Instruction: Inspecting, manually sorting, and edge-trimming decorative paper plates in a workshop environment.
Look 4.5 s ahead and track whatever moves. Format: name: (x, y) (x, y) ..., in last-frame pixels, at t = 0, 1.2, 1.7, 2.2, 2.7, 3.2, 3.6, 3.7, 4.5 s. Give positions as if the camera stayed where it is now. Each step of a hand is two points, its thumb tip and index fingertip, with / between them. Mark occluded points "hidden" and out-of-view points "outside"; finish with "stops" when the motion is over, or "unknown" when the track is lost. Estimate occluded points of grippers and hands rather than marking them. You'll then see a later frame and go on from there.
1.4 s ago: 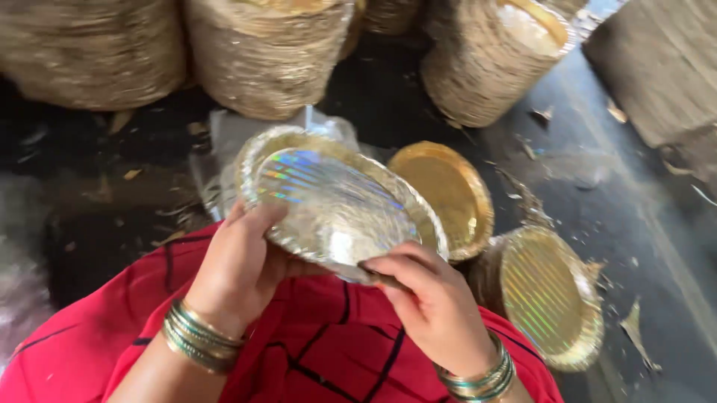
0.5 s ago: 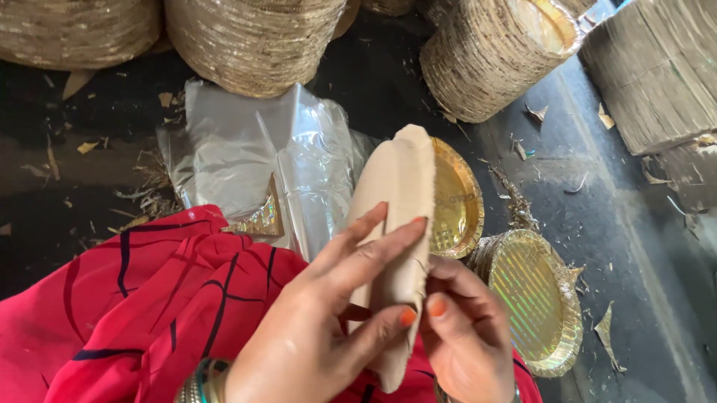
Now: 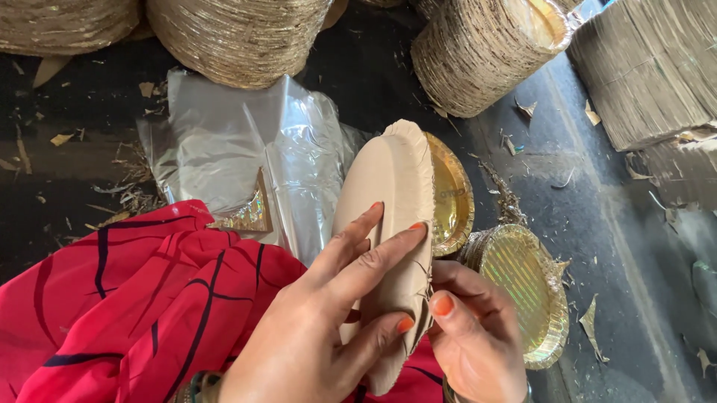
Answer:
holographic striped paper plate: (419, 257) (420, 253) (420, 257) (419, 260) (415, 257) (410, 256) (405, 237) (407, 235) (422, 244)
gold printed paper plate: (385, 249) (400, 250) (404, 260) (405, 266) (396, 262) (386, 259) (400, 231) (414, 227) (446, 234)
left hand: (398, 326)/(420, 234) (402, 352)/(418, 239) (396, 331)/(418, 238) (395, 328)/(415, 235) (399, 324)/(403, 246) (403, 328)/(395, 297) (396, 326)/(383, 301) (381, 306)/(363, 298) (362, 269)/(351, 259)
right hand: (449, 300)/(427, 267) (425, 312)/(414, 268) (425, 311)/(415, 264) (426, 314)/(413, 269) (425, 317)/(412, 270) (429, 318)/(413, 273) (411, 306)/(404, 270) (417, 293)/(410, 261) (430, 274)/(420, 251)

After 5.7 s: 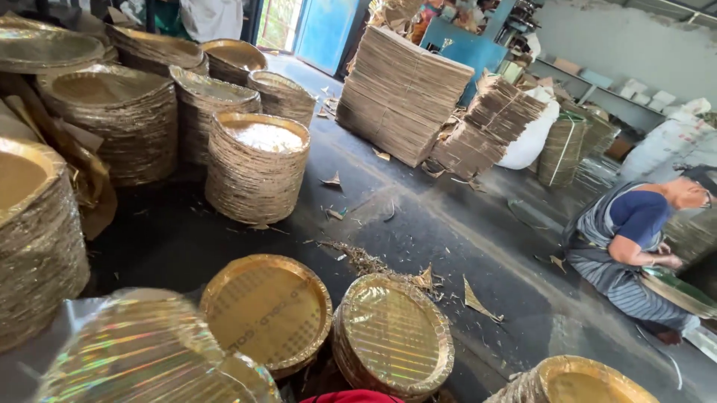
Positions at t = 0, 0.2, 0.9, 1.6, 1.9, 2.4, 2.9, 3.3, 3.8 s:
holographic striped paper plate: (124, 397) (114, 398) (252, 300) hidden hidden hidden hidden hidden hidden
gold printed paper plate: hidden hidden outside (233, 287) (241, 304) (223, 313) stops
holographic striped paper plate: (394, 330) (394, 330) (394, 330) (394, 330) (394, 330) (378, 316) (206, 360) outside outside

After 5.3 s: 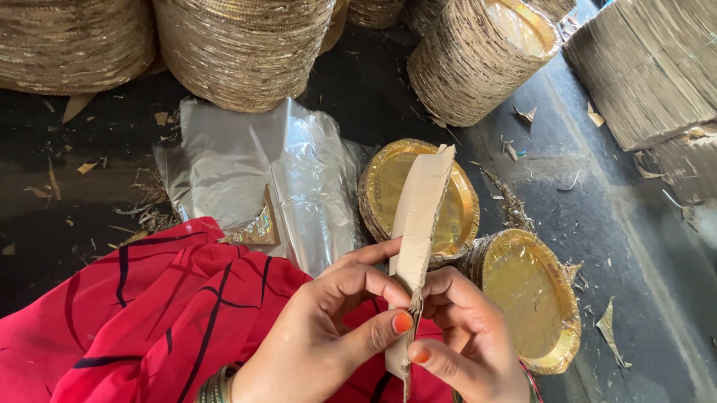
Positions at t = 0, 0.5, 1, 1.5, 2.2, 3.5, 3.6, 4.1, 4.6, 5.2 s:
holographic striped paper plate: (425, 269) (418, 271) (415, 269) (414, 270) (409, 266) (454, 206) (402, 231) (566, 191) (439, 203) hidden
gold printed paper plate: (413, 263) (404, 266) (398, 265) (395, 266) (392, 261) (404, 228) (356, 299) (305, 237) (289, 153) (440, 193)
left hand: (400, 325)/(403, 307) (401, 323)/(400, 306) (397, 319)/(399, 306) (399, 322)/(400, 304) (398, 325)/(392, 306) (312, 249)/(298, 230) (303, 245)/(283, 214) (199, 207)/(198, 161) (213, 187)/(176, 154) (319, 229)/(322, 213)
right hand: (419, 344)/(407, 295) (422, 331)/(412, 295) (422, 333)/(408, 296) (424, 333)/(409, 295) (424, 324)/(411, 307) (462, 271)/(453, 267) (410, 292)/(404, 299) (607, 229)/(599, 201) (410, 243)/(416, 239) (418, 226)/(418, 217)

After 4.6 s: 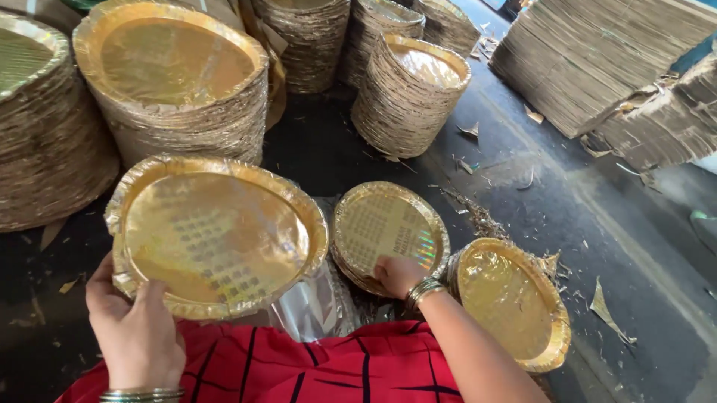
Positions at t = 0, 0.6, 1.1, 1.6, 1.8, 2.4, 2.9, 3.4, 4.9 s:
gold printed paper plate: (216, 235) (380, 230) (402, 262) stops
gold printed paper plate: (510, 303) (510, 303) (510, 303) (499, 298) (516, 298) (524, 290) (338, 292) (285, 303) (376, 331)
left hand: (164, 276)/(124, 253) (276, 289)/(278, 272) (281, 301)/(284, 285) (275, 306)/(278, 291) (292, 301)/(294, 287) (353, 258)/(355, 235) (274, 297)/(252, 245) (264, 316)/(262, 276) (374, 385)/(372, 320)
right hand: (379, 276)/(384, 271) (383, 258)/(381, 249) (445, 261)/(443, 252) (457, 285)/(457, 281) (457, 280)/(473, 269) (468, 266)/(476, 263) (363, 358)/(348, 333) (362, 373)/(345, 359) outside/(380, 322)

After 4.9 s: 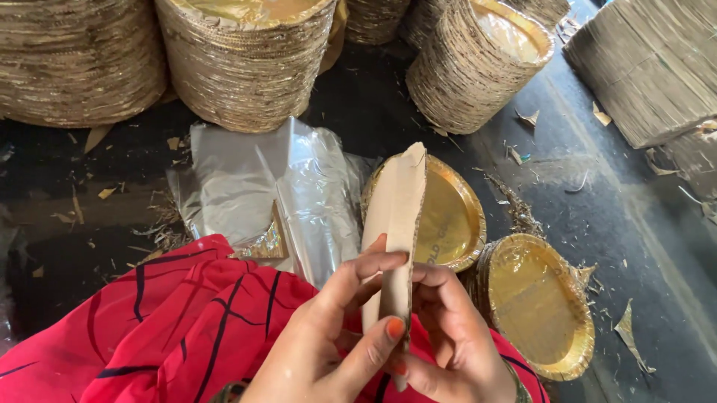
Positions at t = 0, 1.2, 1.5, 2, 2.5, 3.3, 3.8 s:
gold printed paper plate: (410, 257) (404, 273) (402, 273) (401, 263) (388, 263) (557, 204) (425, 214)
holographic striped paper plate: (393, 252) (400, 265) (400, 266) (394, 255) (369, 253) (270, 180) (238, 169)
left hand: (390, 325)/(398, 260) (398, 349)/(393, 285) (396, 351)/(391, 282) (389, 339)/(382, 298) (372, 313)/(368, 290) (206, 203)/(209, 223) (191, 207)/(197, 218)
right hand: (404, 361)/(402, 271) (422, 342)/(408, 293) (419, 339)/(403, 289) (413, 332)/(406, 309) (404, 316)/(397, 313) (618, 229)/(619, 219) (390, 255)/(397, 240)

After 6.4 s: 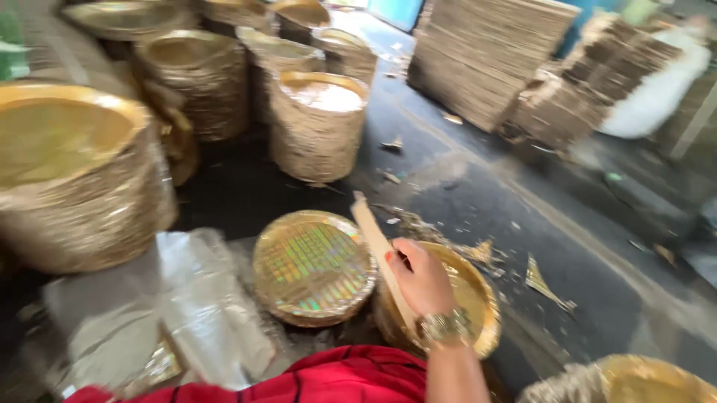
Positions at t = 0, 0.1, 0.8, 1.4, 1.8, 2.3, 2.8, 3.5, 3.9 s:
gold foil paper plate: (384, 263) (336, 255) (198, 363) (168, 363) (139, 384) (133, 396) (146, 392) (139, 398) (131, 401)
right hand: (390, 255)/(393, 251) (364, 280)/(366, 268) (248, 382)/(271, 287) outside/(229, 358) outside/(242, 344) outside/(230, 350) outside/(230, 348) outside/(232, 344) outside/(226, 346)

